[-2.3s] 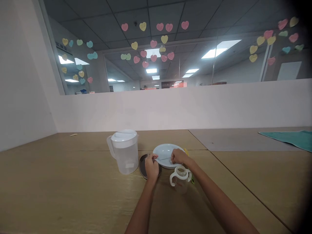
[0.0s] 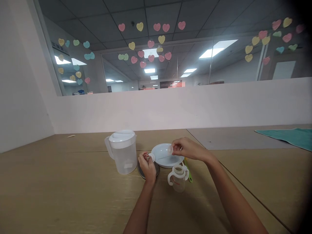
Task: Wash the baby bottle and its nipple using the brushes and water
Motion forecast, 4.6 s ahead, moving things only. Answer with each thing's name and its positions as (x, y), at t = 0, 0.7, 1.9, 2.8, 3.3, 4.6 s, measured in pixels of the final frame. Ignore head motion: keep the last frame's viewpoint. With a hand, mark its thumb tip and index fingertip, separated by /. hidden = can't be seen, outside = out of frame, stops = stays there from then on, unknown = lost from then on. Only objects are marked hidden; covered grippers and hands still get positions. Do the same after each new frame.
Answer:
clear nipple with straw: (171, 150) (173, 153) hidden (164, 148) (162, 155) (178, 149)
white screw collar ring: (152, 157) (152, 158) (167, 155) (162, 149) (161, 156) (178, 155)
left hand: (149, 158)/(147, 153) (149, 158)/(148, 153) (162, 163)/(165, 161) (157, 156)/(159, 153) (158, 158)/(159, 156) (174, 168)/(174, 161)
right hand: (174, 153)/(173, 153) (179, 156)/(172, 154) (165, 166)/(158, 148) (159, 153)/(161, 149) (163, 159)/(160, 155) (178, 150)/(176, 149)

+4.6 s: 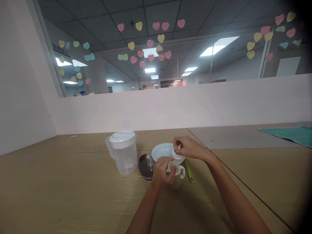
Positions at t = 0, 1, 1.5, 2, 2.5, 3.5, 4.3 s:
clear nipple with straw: (178, 149) (175, 156) (174, 160) (173, 159) (173, 159) stops
white screw collar ring: (178, 155) (174, 168) stops
clear dome bottle cap: (150, 162) (150, 162) (150, 162) (150, 162) (150, 162) hidden (167, 154)
left hand: (175, 168)/(175, 161) (181, 175)/(174, 157) (181, 174)/(173, 155) (181, 174)/(172, 155) (180, 175)/(171, 153) (150, 160)/(151, 152) (166, 159)/(165, 152)
right hand: (178, 150)/(176, 149) (171, 156)/(174, 158) (175, 149)/(179, 154) (176, 161)/(170, 161) (173, 164)/(170, 157) (171, 167)/(172, 160) (170, 166)/(178, 151)

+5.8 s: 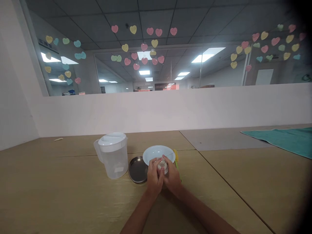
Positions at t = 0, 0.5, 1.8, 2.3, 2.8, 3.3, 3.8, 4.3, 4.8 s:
clear nipple with straw: (163, 165) (163, 164) (165, 163) (164, 163) (164, 163) (163, 164) (164, 162) (164, 162) (181, 154)
white screw collar ring: (163, 169) (163, 168) (164, 168) (163, 169) (164, 168) (163, 168) (163, 168) (164, 168) (178, 154)
clear dome bottle cap: (162, 165) (162, 165) (165, 163) (164, 163) (178, 152) (165, 156) (153, 160) stops
left hand: (162, 168)/(162, 159) (161, 167)/(162, 159) (167, 174)/(163, 160) (166, 173)/(163, 160) (167, 173)/(163, 162) (167, 175)/(162, 163) (168, 176)/(162, 165) (169, 174)/(165, 166) (171, 177)/(164, 161)
right hand: (160, 168)/(162, 156) (160, 167)/(163, 156) (161, 166)/(165, 162) (161, 164)/(165, 159) (173, 156)/(179, 146) (170, 161)/(169, 151) (167, 161)/(164, 160) (162, 167)/(160, 161) (176, 152)/(173, 150)

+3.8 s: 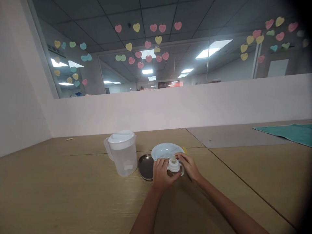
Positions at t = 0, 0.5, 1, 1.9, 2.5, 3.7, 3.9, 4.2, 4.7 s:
clear nipple with straw: (174, 159) (175, 159) (192, 151) (198, 146) (190, 151) (173, 148) (171, 148) (165, 147) (165, 145)
white screw collar ring: (174, 165) (174, 165) (189, 151) (193, 145) (188, 151) (171, 154) (169, 149) (165, 147) (165, 151)
left hand: (179, 173)/(172, 162) (180, 171)/(175, 163) (182, 174)/(174, 159) (184, 174)/(177, 161) (183, 173)/(177, 161) (182, 173)/(176, 159) (173, 165)/(171, 157) (166, 156)/(158, 146) (169, 153)/(165, 145)
right hand: (178, 158)/(173, 157) (172, 164)/(170, 158) (186, 149)/(183, 147) (192, 146)/(192, 141) (184, 152)/(186, 147) (170, 158)/(170, 154) (167, 152)/(167, 148) (160, 150)/(161, 146) (162, 142)/(165, 150)

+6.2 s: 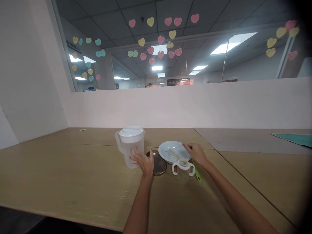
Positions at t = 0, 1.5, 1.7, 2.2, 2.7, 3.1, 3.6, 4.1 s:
clear pitcher with white lid: (133, 148) hidden (147, 143) (148, 142) (144, 137) (158, 141) (159, 142) (160, 142)
right hand: (183, 144)/(188, 153) (188, 161)/(183, 158) stops

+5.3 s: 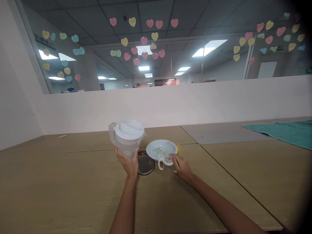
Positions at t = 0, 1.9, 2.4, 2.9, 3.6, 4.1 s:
clear dome bottle cap: (158, 151) hidden hidden hidden (158, 147) (151, 148)
clear pitcher with white lid: (128, 139) (118, 150) stops
yellow sponge brush with green handle: (180, 156) (180, 156) (180, 156) (180, 153) (179, 148) (170, 150)
left hand: (139, 148)/(118, 146) (164, 153)/(162, 158) (160, 154)/(165, 152) (166, 157)/(168, 154) (161, 145)/(161, 145) (155, 147)/(156, 146)
right hand: (173, 158)/(168, 156) (175, 159)/(179, 161) (177, 156)/(180, 160) unknown

